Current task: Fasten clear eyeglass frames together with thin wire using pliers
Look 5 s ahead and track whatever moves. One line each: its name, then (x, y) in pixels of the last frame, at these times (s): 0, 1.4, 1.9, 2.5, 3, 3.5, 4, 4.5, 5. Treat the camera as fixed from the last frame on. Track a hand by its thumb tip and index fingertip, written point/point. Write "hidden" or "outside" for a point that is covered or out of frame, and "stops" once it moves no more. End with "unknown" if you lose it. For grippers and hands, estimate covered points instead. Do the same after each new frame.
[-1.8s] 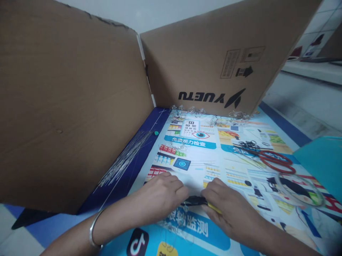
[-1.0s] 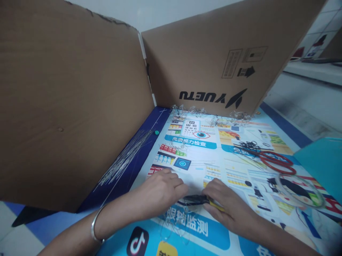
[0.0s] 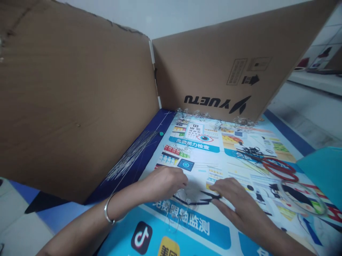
yellow-handled pliers: (219, 197) (226, 195) stops
clear eyeglass frames with black arms: (180, 201) (180, 203) (181, 204) (183, 205) (184, 206) (183, 204) (183, 203) (181, 204) (186, 199)
left hand: (184, 184)/(185, 189) (177, 191)/(180, 193) (177, 195)/(180, 195) (181, 209)/(181, 200) (178, 207)/(179, 193) (182, 209)/(180, 195) (183, 204)/(181, 194) (184, 204)/(180, 192) (175, 175)/(181, 182)
right hand: (214, 201)/(208, 189) (182, 192)/(179, 191) (182, 195)/(183, 196) (185, 195)/(184, 197) (193, 212)/(185, 203) (189, 200)/(184, 199) (191, 195)/(185, 198) (185, 200)/(181, 201) (195, 187)/(188, 192)

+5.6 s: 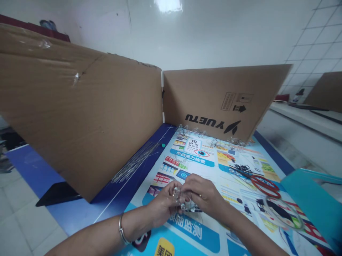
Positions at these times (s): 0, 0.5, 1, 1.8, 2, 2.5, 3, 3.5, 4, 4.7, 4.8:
clear eyeglass frames with black arms: (183, 201) (182, 200) (185, 198) (187, 197) (186, 198) (185, 198) (183, 202) (183, 198) (183, 195) (177, 197) (176, 197)
left hand: (185, 199)/(181, 191) (186, 193)/(179, 191) (185, 192)/(181, 188) (179, 186)/(179, 187) (182, 190)/(178, 189) (176, 176)/(181, 182) (187, 188)/(190, 191) (181, 177)/(184, 181) (170, 203)/(187, 178) (170, 212)/(186, 183) (170, 212)/(186, 183)
right hand: (188, 189)/(181, 195) (187, 188)/(179, 193) (188, 184)/(183, 188) (193, 182)/(187, 185) (191, 184)/(186, 187) (190, 184)/(186, 189) (186, 191)/(184, 197) (185, 186)/(183, 191) (183, 180)/(179, 183) (178, 188)/(173, 191) (178, 188)/(173, 191)

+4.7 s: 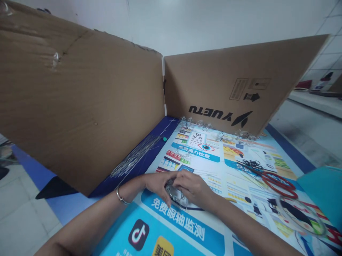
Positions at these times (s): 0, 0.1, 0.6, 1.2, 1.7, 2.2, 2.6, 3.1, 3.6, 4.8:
yellow-handled pliers: (228, 223) (228, 223) (228, 223) (228, 223) (228, 223) (228, 223) (215, 200) (216, 200) (217, 205) (217, 205)
short piece of thin wire: hidden hidden hidden hidden hidden hidden hidden (181, 172) (181, 174) (198, 164)
left hand: (170, 211)/(188, 180) (170, 211)/(188, 180) (170, 215)/(187, 187) (172, 217)/(191, 190) (173, 216)/(190, 187) (171, 215)/(187, 181) (168, 212)/(185, 177) (168, 173)/(175, 168) (172, 169)/(171, 175) (193, 167)/(192, 169)
right hand: (179, 185)/(173, 188) (179, 186)/(173, 188) (179, 189)/(172, 191) (182, 190)/(175, 181) (182, 191)/(176, 182) (214, 217)/(209, 193) (214, 207)/(209, 198) (216, 206)/(211, 196) (216, 176)/(212, 179) (206, 168)/(202, 169)

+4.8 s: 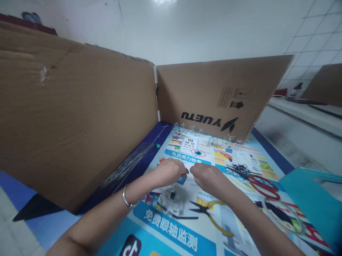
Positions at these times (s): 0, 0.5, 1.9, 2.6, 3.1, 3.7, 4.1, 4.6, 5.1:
yellow-handled pliers: (209, 212) (209, 212) (209, 212) (209, 212) (209, 212) (209, 195) (206, 182) (207, 184) (208, 185)
short piece of thin wire: (189, 171) (189, 174) (187, 174) (187, 172) (183, 165) (183, 169) (183, 171) (185, 174) (186, 176)
left hand: (184, 174)/(184, 176) (177, 175)/(179, 179) (191, 171)/(184, 171) (189, 169)/(187, 171) (185, 163)/(183, 166) (186, 160)/(182, 166) (186, 159)/(182, 165) (187, 163)/(185, 170) (189, 166)/(186, 172)
right hand: (197, 175)/(194, 176) (196, 176)/(196, 182) (186, 171)/(189, 173) (187, 173)/(188, 174) (217, 229)/(203, 194) (213, 198)/(207, 193) (204, 184)/(205, 176) (204, 185)/(205, 177) (208, 185)/(207, 179)

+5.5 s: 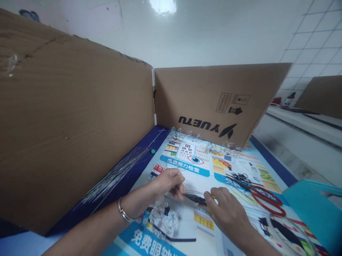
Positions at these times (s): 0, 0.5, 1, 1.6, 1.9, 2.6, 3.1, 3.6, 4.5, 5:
yellow-handled pliers: (207, 203) (206, 209) (207, 205) (208, 210) (208, 211) (205, 213) (204, 218) (199, 221) (208, 232) (212, 229)
short piece of thin wire: (183, 189) (186, 193) (181, 189) (181, 198) (182, 198) (185, 196) (185, 199) (186, 202) (185, 205) (185, 202)
left hand: (188, 177)/(183, 182) (187, 187)/(185, 192) (185, 179)/(182, 182) (190, 183)/(185, 189) (191, 184)/(186, 191) (186, 190)/(186, 194) (186, 197)/(190, 198) (186, 199)/(185, 203) (185, 197)/(183, 201) (186, 196)/(185, 199)
right hand: (208, 199)/(204, 195) (202, 209)/(205, 209) (205, 203)/(205, 195) (211, 206)/(203, 200) (211, 206)/(204, 201) (200, 213)/(202, 207) (200, 216)/(202, 214) (197, 222)/(200, 219) (205, 235)/(204, 217) (185, 204)/(189, 210)

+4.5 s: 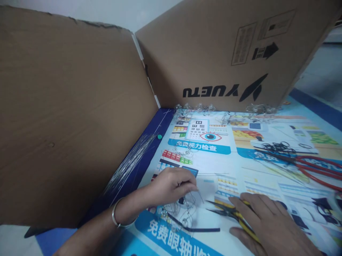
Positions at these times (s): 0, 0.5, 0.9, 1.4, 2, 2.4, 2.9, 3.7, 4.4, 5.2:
yellow-handled pliers: (236, 214) (238, 211) (240, 208) stops
clear eyeglass frames with black arms: (181, 212) (181, 212) (181, 212) (181, 212) (181, 212) (181, 212) (164, 220) (164, 222) (163, 221) (165, 218)
short piece of thin wire: (200, 196) (199, 194) (184, 183) (184, 191) (182, 195) (177, 203) hidden hidden hidden (172, 197)
left hand: (199, 187)/(196, 191) (197, 188)/(197, 191) (185, 179)/(184, 181) (179, 209)/(189, 210) (177, 204)/(183, 211) (175, 205)/(170, 211) (170, 218)/(163, 219) (171, 214)/(158, 213) (171, 211)/(159, 206) (160, 210)/(165, 205)
right hand: (232, 224)/(229, 202) (199, 196)/(204, 203) (190, 185)/(189, 191) (187, 184)/(187, 185) (187, 184)/(188, 192) (182, 202)/(187, 219) (170, 254)/outside (174, 250)/(172, 252) (174, 245)/(172, 249) (175, 194)/(176, 189)

